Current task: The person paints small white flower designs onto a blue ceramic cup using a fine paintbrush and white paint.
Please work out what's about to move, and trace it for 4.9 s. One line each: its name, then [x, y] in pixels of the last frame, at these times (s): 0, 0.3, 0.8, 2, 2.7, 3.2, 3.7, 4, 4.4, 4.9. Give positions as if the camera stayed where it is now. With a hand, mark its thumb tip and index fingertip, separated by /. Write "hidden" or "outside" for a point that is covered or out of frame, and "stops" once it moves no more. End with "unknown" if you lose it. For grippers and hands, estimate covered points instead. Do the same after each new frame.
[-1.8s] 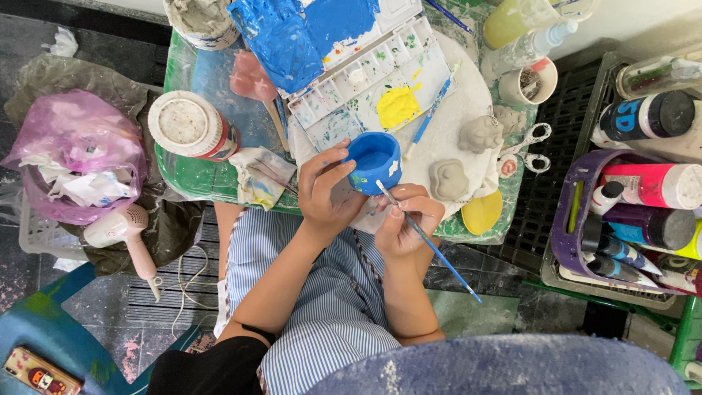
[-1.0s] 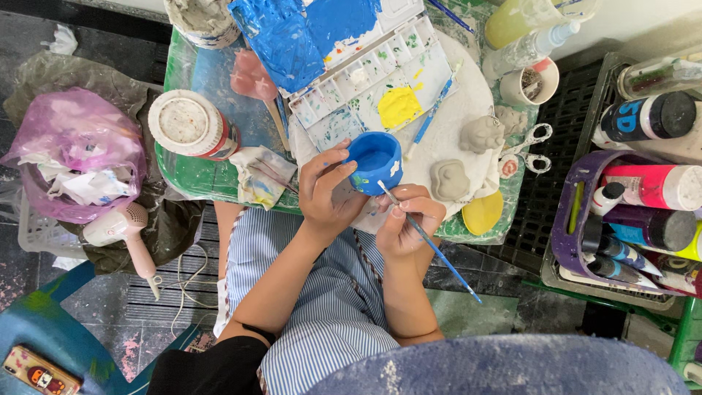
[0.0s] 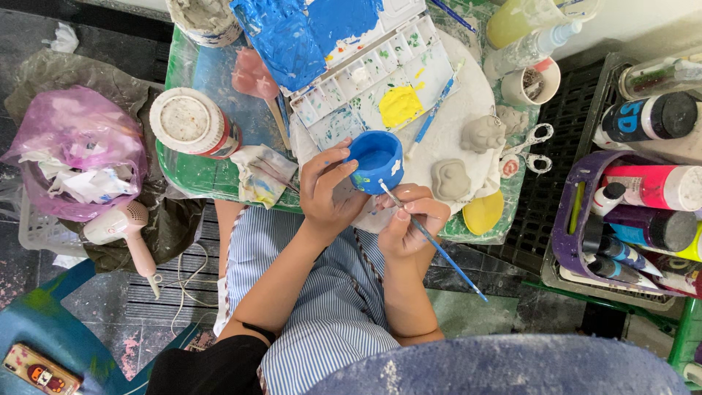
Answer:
blue ceramic cup with white flowers: [376, 162] [376, 162] [376, 163] [376, 163] [376, 162] [377, 163] [377, 163] [370, 162] [358, 172] [397, 194]
fine blue-handled paintbrush: [433, 241] [433, 243] [433, 241] [439, 244] [441, 244] [432, 241] [443, 249] [429, 243] [387, 241] [450, 252]
left hand: [377, 177]/[353, 162] [377, 178]/[352, 163] [376, 179]/[353, 164] [375, 177]/[352, 163] [378, 179]/[352, 164] [377, 178]/[354, 164] [379, 180]/[354, 165] [375, 179]/[343, 159] [372, 193]/[327, 174] [368, 240]/[345, 176]
right hand: [400, 208]/[413, 204] [399, 208]/[412, 205] [399, 206]/[412, 203] [407, 210]/[419, 204] [410, 209]/[421, 204] [400, 207]/[411, 201] [416, 213]/[427, 209] [433, 207]/[438, 200] [346, 208]/[399, 197] [408, 234]/[431, 187]

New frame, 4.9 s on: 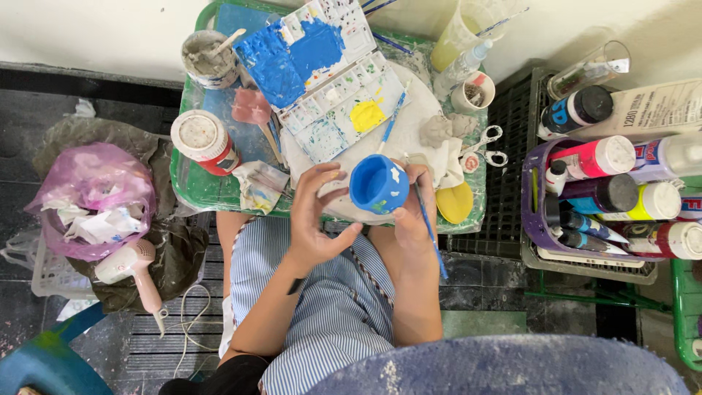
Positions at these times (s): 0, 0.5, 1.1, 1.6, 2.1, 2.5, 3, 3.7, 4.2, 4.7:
blue ceramic cup with white flowers: [380, 184] [358, 197] [353, 178] [355, 171] stops
fine blue-handled paintbrush: [429, 227] [417, 208] [416, 202] [421, 218] [422, 203] [422, 213] stops
left hand: [360, 225]/[335, 171] [366, 234]/[344, 165] [366, 198]/[335, 149] [367, 186]/[337, 148] [365, 186]/[340, 153] stops
right hand: [391, 213]/[408, 179] [379, 212]/[385, 178] [390, 182]/[392, 163] [426, 192]/[406, 187] [398, 196]/[402, 193] [392, 196]/[400, 195] [391, 199]/[401, 196] [393, 197]/[400, 196] [395, 199]/[401, 196] [399, 200]/[401, 196]

